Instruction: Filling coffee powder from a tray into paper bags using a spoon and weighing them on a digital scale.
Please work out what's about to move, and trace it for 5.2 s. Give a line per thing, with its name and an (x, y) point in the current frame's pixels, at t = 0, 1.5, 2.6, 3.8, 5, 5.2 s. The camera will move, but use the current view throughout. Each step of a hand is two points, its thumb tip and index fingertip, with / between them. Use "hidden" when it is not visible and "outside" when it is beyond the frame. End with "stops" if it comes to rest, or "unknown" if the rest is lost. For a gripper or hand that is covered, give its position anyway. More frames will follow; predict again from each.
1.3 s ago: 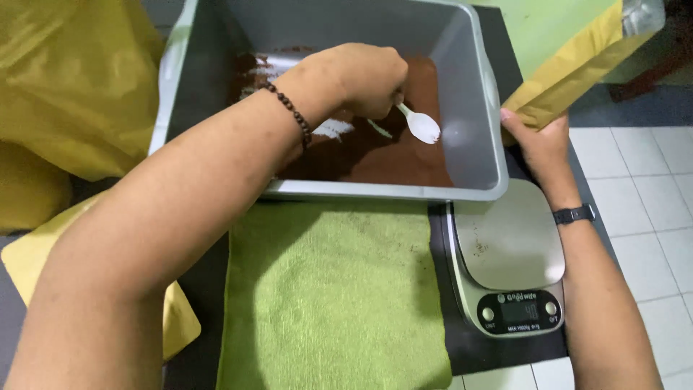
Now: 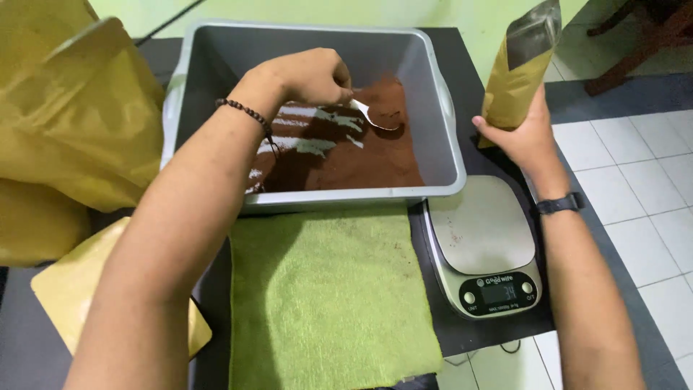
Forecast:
white plastic spoon: (368, 113) (372, 23) (365, 86) (376, 2) (363, 100) (363, 71)
open foil-lined yellow paper bag: (518, 74) (472, 86) (478, 99) (475, 73) (475, 97) (476, 96)
left hand: (347, 94)/(341, 107) (342, 14)/(328, 28) (342, 68)/(343, 85) outside (331, 76)/(347, 92) (325, 47)/(343, 64)
right hand: (474, 119)/(517, 68) (469, 141)/(488, 80) (498, 152)/(492, 99) (473, 131)/(489, 73) (501, 150)/(499, 97) (503, 147)/(495, 97)

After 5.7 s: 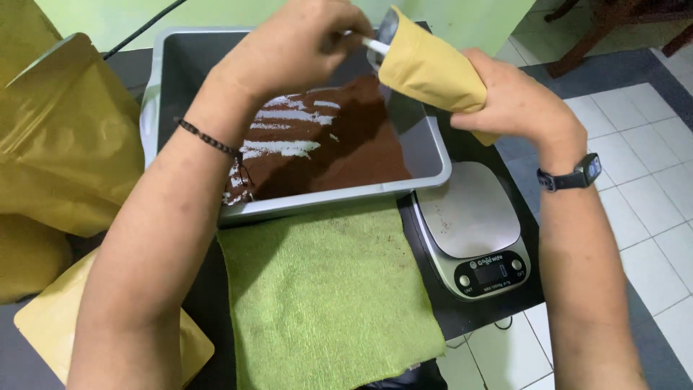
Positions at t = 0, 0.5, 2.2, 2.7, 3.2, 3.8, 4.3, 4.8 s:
white plastic spoon: (379, 48) (365, 9) hidden (440, 10) (342, 40) (279, 118) (279, 114) (285, 120)
open foil-lined yellow paper bag: (430, 70) (452, 65) (434, 75) (458, 80) (526, 148) (516, 181) stops
left hand: (351, 41)/(367, 39) (310, 20)/(317, 26) unknown
right hand: (457, 123)/(449, 69) (440, 120)/(457, 55) (440, 149)/(446, 64) (447, 156)/(465, 66) (461, 189)/(515, 156) (475, 220)/(608, 190) (312, 376)/(267, 345) (311, 382)/(295, 387)

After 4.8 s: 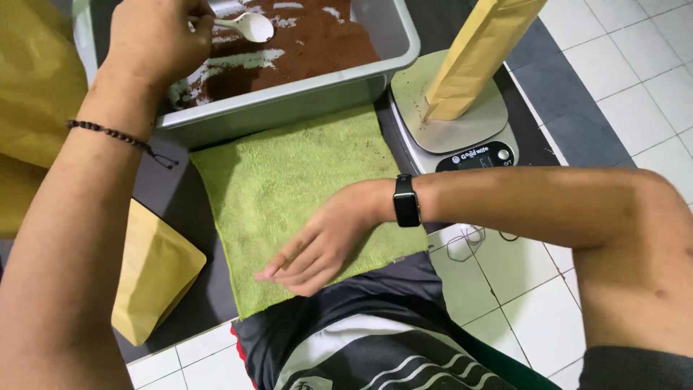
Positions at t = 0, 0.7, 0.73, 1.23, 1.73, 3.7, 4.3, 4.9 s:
white plastic spoon: (240, 25) (241, 26) (241, 26) (243, 24) (234, 22) hidden (316, 54) outside
open foil-lined yellow paper bag: (479, 49) (479, 49) (479, 49) (479, 49) (479, 49) outside outside outside
right hand: (295, 273)/(281, 278) (276, 245)/(253, 213) (277, 250)/(252, 216) (284, 259)/(262, 232) (466, 111)/(546, 87) (435, 8)/outside (453, 37)/outside (435, 24)/outside

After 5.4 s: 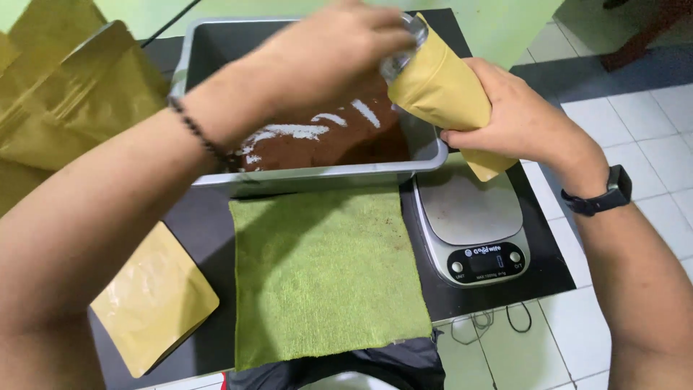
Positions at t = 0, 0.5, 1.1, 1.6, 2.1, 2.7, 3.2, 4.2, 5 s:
white plastic spoon: (409, 35) (348, 70) (358, 137) (295, 69) (359, 27) (315, 18) (308, 64) (304, 78) (318, 102)
open foil-lined yellow paper bag: (442, 92) (489, 121) (501, 136) (443, 80) (410, 71) (518, 119) (521, 153) stops
left hand: (369, 66)/(392, 52) (318, 80)/(322, 82) (328, 128)/(351, 139) (252, 48)/(259, 62) (321, 18)/(341, 26) (269, 24)/(283, 21) (270, 69)/(281, 66) (263, 77)/(279, 72) (300, 108)/(284, 108)
right hand: (448, 138)/(448, 82) (474, 162)/(506, 102) (479, 176)/(516, 119) (454, 136)/(468, 56) (427, 122)/(430, 42) (468, 149)/(530, 107) (458, 183)/(533, 148) (552, 192)/(552, 194) (561, 201)/(572, 174)

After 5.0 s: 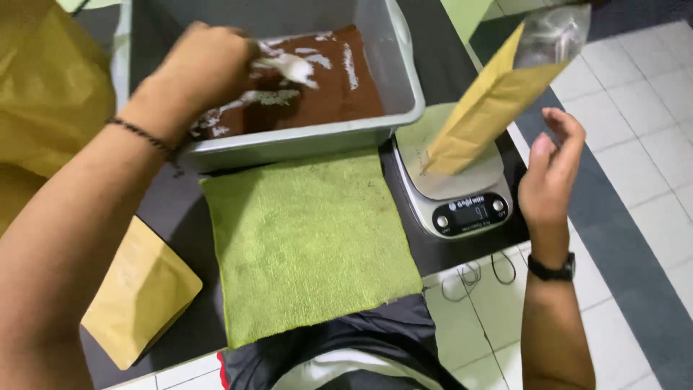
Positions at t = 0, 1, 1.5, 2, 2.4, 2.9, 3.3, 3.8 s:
white plastic spoon: (284, 65) (285, 74) outside (283, 5) (300, 18) (344, 102) (315, 82) outside
open foil-lined yellow paper bag: (498, 95) (444, 45) (387, 24) (420, 13) (492, 56) (510, 98) (460, 69) (393, 19)
left hand: (265, 73)/(247, 74) (251, 63)/(262, 79) outside/(239, 12) outside (260, 26)/(288, 21) (318, 90)/(338, 101) (282, 70)/(292, 82) outside
right hand: (540, 142)/(549, 113) (439, 102)/(466, 23) (415, 81)/outside (429, 74)/outside (465, 108)/(505, 47) (474, 144)/(521, 111) (455, 118)/(481, 45) (421, 80)/outside

